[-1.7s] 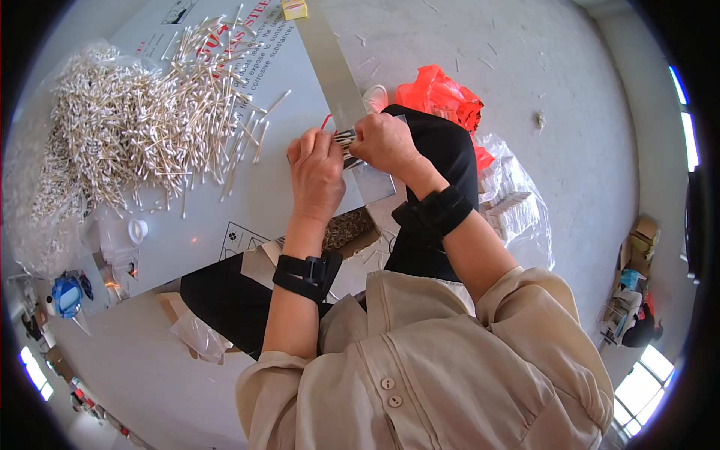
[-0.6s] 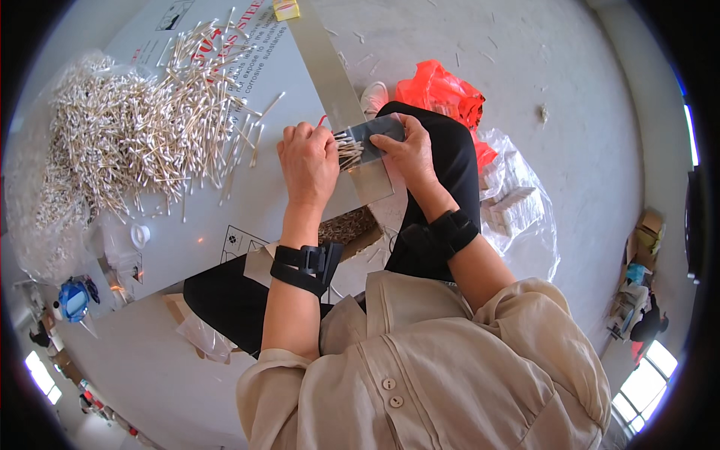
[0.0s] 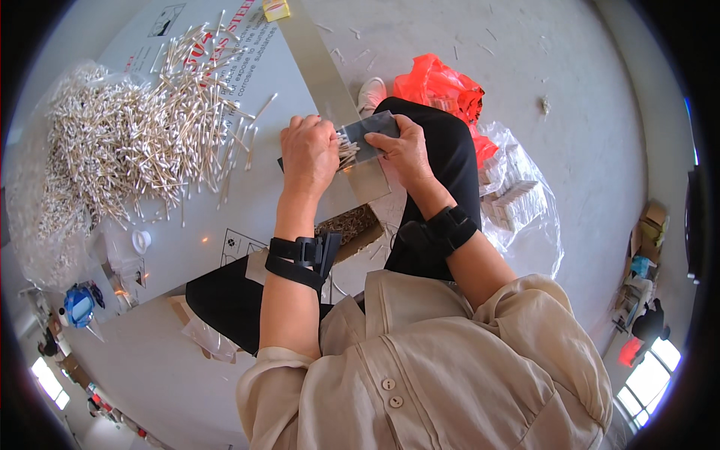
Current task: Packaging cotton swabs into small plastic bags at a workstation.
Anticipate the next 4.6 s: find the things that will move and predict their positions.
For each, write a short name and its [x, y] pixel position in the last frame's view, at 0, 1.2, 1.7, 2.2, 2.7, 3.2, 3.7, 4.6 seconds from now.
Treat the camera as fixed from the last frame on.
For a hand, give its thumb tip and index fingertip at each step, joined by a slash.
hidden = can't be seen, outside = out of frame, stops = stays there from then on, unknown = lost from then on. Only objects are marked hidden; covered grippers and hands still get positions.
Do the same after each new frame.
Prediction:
dark flat plate: [351, 145] [340, 149] [341, 146] [343, 145] [345, 145] [335, 153] [331, 152] [324, 155]
left hand: [331, 139]/[329, 140] [360, 189]/[327, 144] [366, 180]/[325, 138] [351, 173]/[321, 135] [369, 172]/[337, 122] [353, 175]/[315, 133] [338, 169]/[324, 139] [304, 158]/[299, 144]
right hand: [365, 135]/[373, 127] [362, 136]/[369, 131] [363, 138]/[368, 131] [362, 139]/[368, 132] [356, 145]/[367, 133] [364, 164]/[359, 110] [352, 173]/[335, 122] [353, 174]/[335, 122]

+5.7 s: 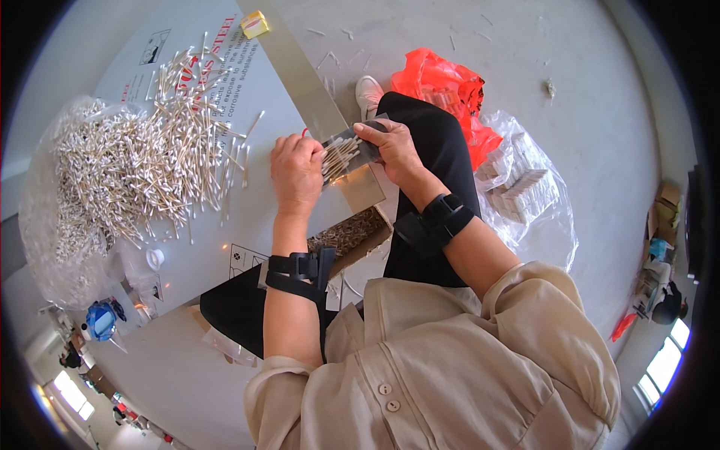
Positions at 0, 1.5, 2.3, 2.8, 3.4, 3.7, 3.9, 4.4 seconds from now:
left hand: [322, 152]/[317, 151] [319, 187]/[317, 187] [314, 167]/[304, 169] [319, 172]/[308, 168] [362, 172]/[317, 141] [360, 176]/[321, 134] [363, 179]/[327, 133] [372, 166]/[329, 128]
right hand: [354, 125]/[357, 131] [349, 133]/[352, 135] [348, 133]/[351, 136] [348, 134]/[351, 135] [352, 150]/[355, 142] [357, 138]/[355, 139] [357, 138]/[355, 141] [357, 144]/[357, 145]

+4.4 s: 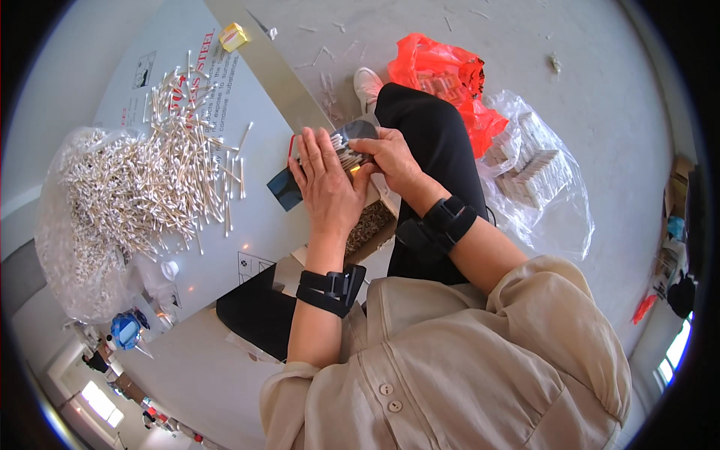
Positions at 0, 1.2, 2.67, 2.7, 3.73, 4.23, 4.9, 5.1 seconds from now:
small bunch of cotton swabs: [343, 153] [341, 155] [330, 161] stops
small clear plastic bag: [349, 144] [344, 146] [336, 150] stops
left hand: [368, 164]/[320, 130] [334, 163]/[329, 156] [317, 184]/[313, 183] [317, 184]/[314, 183] [309, 184]/[303, 177] [303, 175]/[304, 165] [310, 181]/[308, 176] [311, 179]/[308, 173]

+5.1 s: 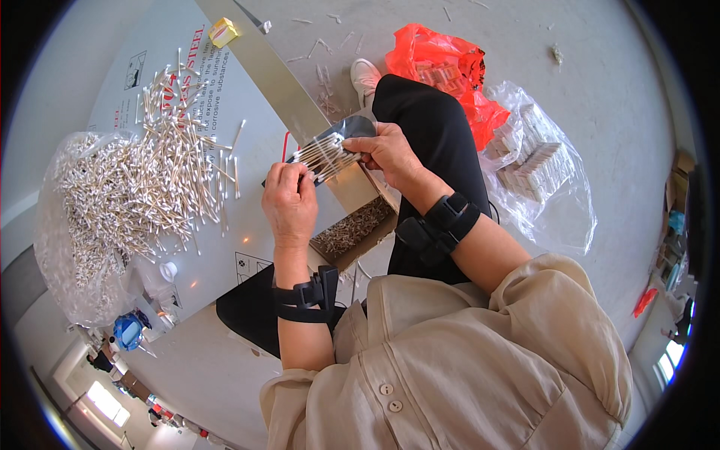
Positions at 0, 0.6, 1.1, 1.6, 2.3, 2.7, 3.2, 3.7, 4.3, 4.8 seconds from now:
small bunch of cotton swabs: [324, 159] [326, 158] [326, 158] [325, 159] [329, 156] [338, 152] [337, 151] [339, 152] [330, 158] [328, 158]
left hand: [308, 177]/[304, 171] [306, 171]/[301, 170] [313, 184]/[307, 180] [305, 177]/[306, 173] [353, 178]/[295, 151] [370, 174]/[318, 137] [367, 178]/[327, 144] [356, 170]/[322, 142] [302, 166]/[300, 164] [298, 172]/[299, 168]

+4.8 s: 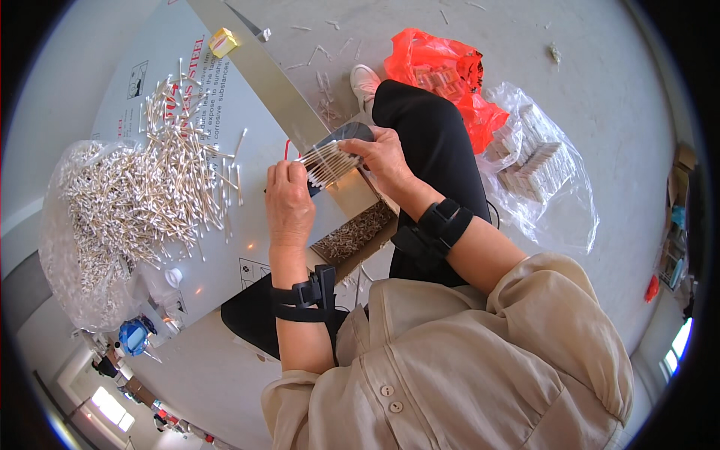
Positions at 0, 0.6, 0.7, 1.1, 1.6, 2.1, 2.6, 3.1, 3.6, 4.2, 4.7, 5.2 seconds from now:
small bunch of cotton swabs: [328, 164] [328, 165] [327, 165] [335, 162] [340, 159] [332, 159] [346, 154] [330, 159] [333, 158] [334, 157] [331, 158] [339, 153]
left hand: [299, 179]/[301, 174] [299, 186]/[300, 180] [303, 183]/[303, 173] [340, 183]/[325, 154] [354, 181]/[326, 147] [303, 168]/[278, 145] [372, 181]/[331, 141] [353, 180]/[294, 158] unknown
right hand: [340, 144]/[339, 143] [341, 144]/[340, 142] [341, 144]/[339, 143] [343, 144]/[339, 142] [344, 132]/[342, 137] [343, 130]/[342, 139] [357, 130]/[354, 148] [358, 141]/[365, 154] [348, 132]/[346, 146] [346, 127]/[343, 142] [351, 141]/[362, 154] [361, 150]/[371, 158]

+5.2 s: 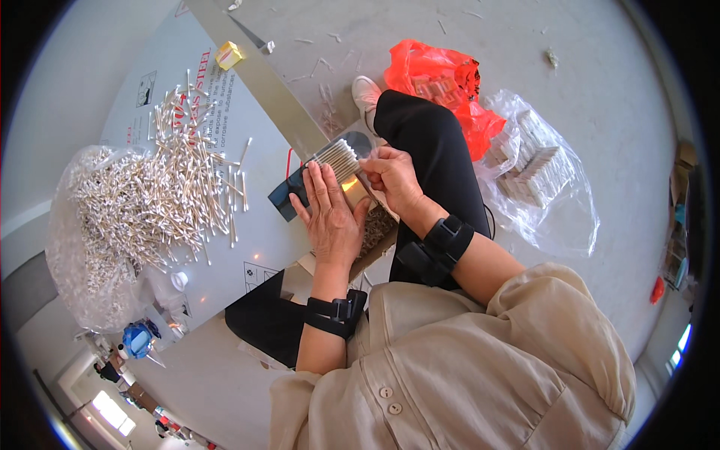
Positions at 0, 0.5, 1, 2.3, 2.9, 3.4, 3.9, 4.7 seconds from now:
small bunch of cotton swabs: [339, 162] [333, 166] [340, 161] [337, 161] [336, 162] [335, 160] [337, 156] [336, 147]
small clear plastic bag: [347, 159] [344, 162] [344, 159] [341, 158] [345, 158] [345, 157] [347, 154] [352, 143]
left hand: [366, 198]/[321, 165] [359, 201]/[307, 179] [364, 194]/[319, 163] [330, 186]/[299, 161] [330, 197]/[300, 168] [332, 197]/[313, 185] [333, 198]/[313, 184] [335, 194]/[330, 174]
right hand: [360, 158]/[370, 166] [360, 155]/[367, 165] [346, 142]/[350, 150] [350, 132]/[351, 147] [355, 144]/[361, 150] [354, 162]/[367, 165] [356, 163]/[363, 164] [374, 176]/[377, 169]

